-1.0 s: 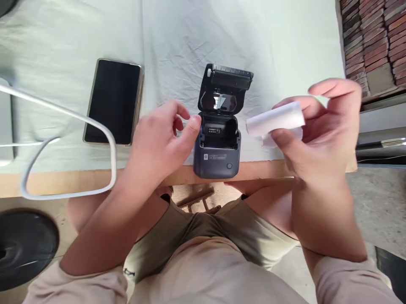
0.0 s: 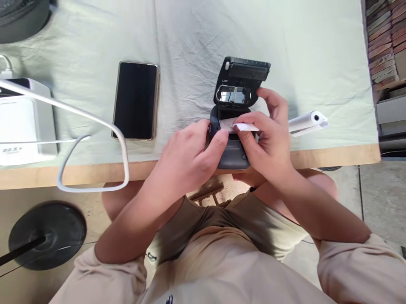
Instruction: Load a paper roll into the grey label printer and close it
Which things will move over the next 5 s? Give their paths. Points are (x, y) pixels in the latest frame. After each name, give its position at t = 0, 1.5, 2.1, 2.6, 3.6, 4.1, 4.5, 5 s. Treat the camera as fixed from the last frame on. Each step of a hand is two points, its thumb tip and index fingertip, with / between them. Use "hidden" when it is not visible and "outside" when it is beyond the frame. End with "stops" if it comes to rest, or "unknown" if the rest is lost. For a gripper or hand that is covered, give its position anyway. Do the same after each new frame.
grey label printer: (230, 139) (237, 124) (239, 126) (236, 128) hidden hidden hidden (228, 121)
thin white paper roll with wide black core: (238, 126) (238, 130) (237, 150) (231, 153) (251, 130) (255, 137) (259, 132) (285, 109)
left hand: (226, 128)/(218, 142) (239, 136)/(221, 110) (221, 99)/(240, 108) (205, 103)/(228, 112) unknown

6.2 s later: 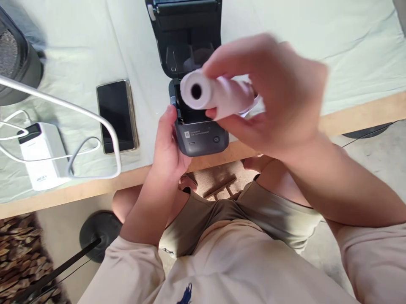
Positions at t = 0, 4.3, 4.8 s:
thick white paper roll with narrow core: (219, 93) (332, 44) (284, 81)
left hand: (165, 96)/(193, 99) (172, 101)/(196, 97) (177, 99)/(199, 99)
right hand: (214, 91)/(206, 72) (287, 78)/(319, 40) (264, 118)/(255, 65)

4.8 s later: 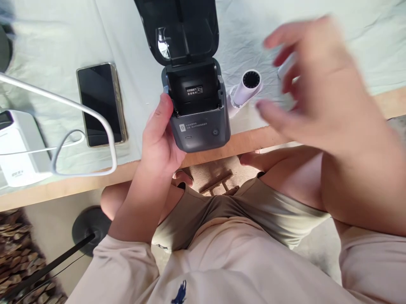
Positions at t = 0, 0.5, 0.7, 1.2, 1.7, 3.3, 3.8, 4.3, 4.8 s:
grey label printer: (197, 106) (194, 112) (194, 111) (195, 111) (195, 111) (209, 118) (201, 116) stops
thin white paper roll with wide black core: (244, 91) (256, 81) (264, 74) (268, 54) (282, 47) (213, 119) (208, 144) (211, 140) (206, 122)
left hand: (167, 84)/(192, 85) (166, 90)/(186, 95) (164, 91)/(185, 97) (171, 87)/(187, 94) (166, 87)/(192, 92) (209, 141)/(165, 76) (187, 112)/(181, 78) (172, 90)/(190, 95) (166, 95)/(184, 100)

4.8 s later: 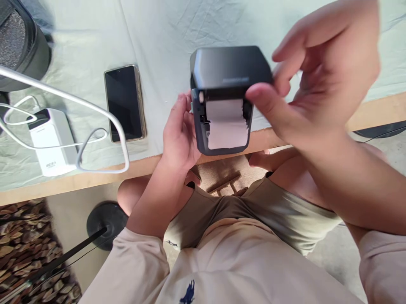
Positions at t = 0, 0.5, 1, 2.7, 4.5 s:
grey label printer: (223, 110) (230, 115) (234, 119) (215, 107) (213, 111)
thin white paper roll with wide black core: (226, 117) (233, 113) (237, 118) (268, 75) (268, 75)
thick white paper roll with narrow core: (331, 49) (331, 49) (331, 49) (342, 15) (211, 136)
left hand: (187, 91)/(204, 95) (220, 101)/(223, 94) (220, 104)/(223, 96) (176, 89)/(208, 88) unknown
right hand: (244, 87)/(249, 71) (241, 116)/(230, 100) (238, 125)/(238, 113) (247, 88)/(250, 28) (222, 107)/(214, 62)

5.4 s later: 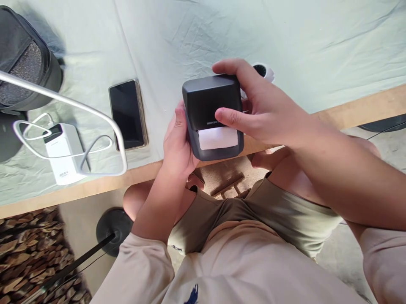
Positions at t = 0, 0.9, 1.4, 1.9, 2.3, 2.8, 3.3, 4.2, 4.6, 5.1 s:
grey label printer: (213, 117) (221, 122) (220, 122) (220, 120) (220, 121) (217, 122) (217, 123) (221, 123) (224, 123) (219, 124)
thin white paper roll with wide black core: (262, 73) (262, 73) (262, 73) (262, 73) (262, 73) (253, 70) (226, 99) (225, 125) (230, 147) (224, 146)
thick white paper roll with narrow core: (218, 139) (226, 119) (257, 88) (327, 7) (293, 50) stops
left hand: (181, 97)/(201, 95) (204, 106)/(211, 99) (201, 104)/(205, 100) (202, 101)/(210, 96) (201, 101)/(211, 97) (200, 103)/(207, 95) (199, 104)/(203, 96) (225, 135)/(203, 93) (223, 138)/(205, 100) (204, 110)/(209, 100)
right hand: (214, 120)/(205, 74) (234, 106)/(236, 104) (257, 111)/(242, 67) (283, 54)/(303, 11) (272, 87)/(264, 40) (253, 94)/(241, 49) (241, 111)/(221, 101) (268, 72)/(273, 15) (221, 119)/(222, 87) (216, 126)/(213, 91)

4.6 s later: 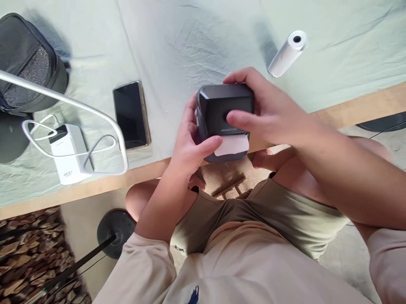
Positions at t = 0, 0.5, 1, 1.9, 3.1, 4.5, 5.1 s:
grey label printer: (225, 122) (221, 123) (222, 121) (232, 129) (223, 121) (222, 124) (226, 125)
thin white paper roll with wide black core: (232, 144) (226, 144) (228, 144) (233, 129) (357, 29) hidden (357, 45)
thick white paper roll with narrow core: (287, 54) (287, 54) (287, 54) (287, 54) (287, 54) (287, 51) (248, 85)
left hand: (225, 136)/(207, 99) (206, 108)/(210, 99) (191, 98)/(207, 97) (211, 116)/(220, 101) (200, 97)/(212, 99) (201, 103)/(211, 99) (208, 106)/(213, 96)
right hand: (223, 117)/(223, 87) (217, 125)/(215, 91) (224, 135)/(216, 78) (230, 134)/(233, 123) (313, 63)/(346, 11) (269, 73)/(265, 16) (248, 96)/(239, 78)

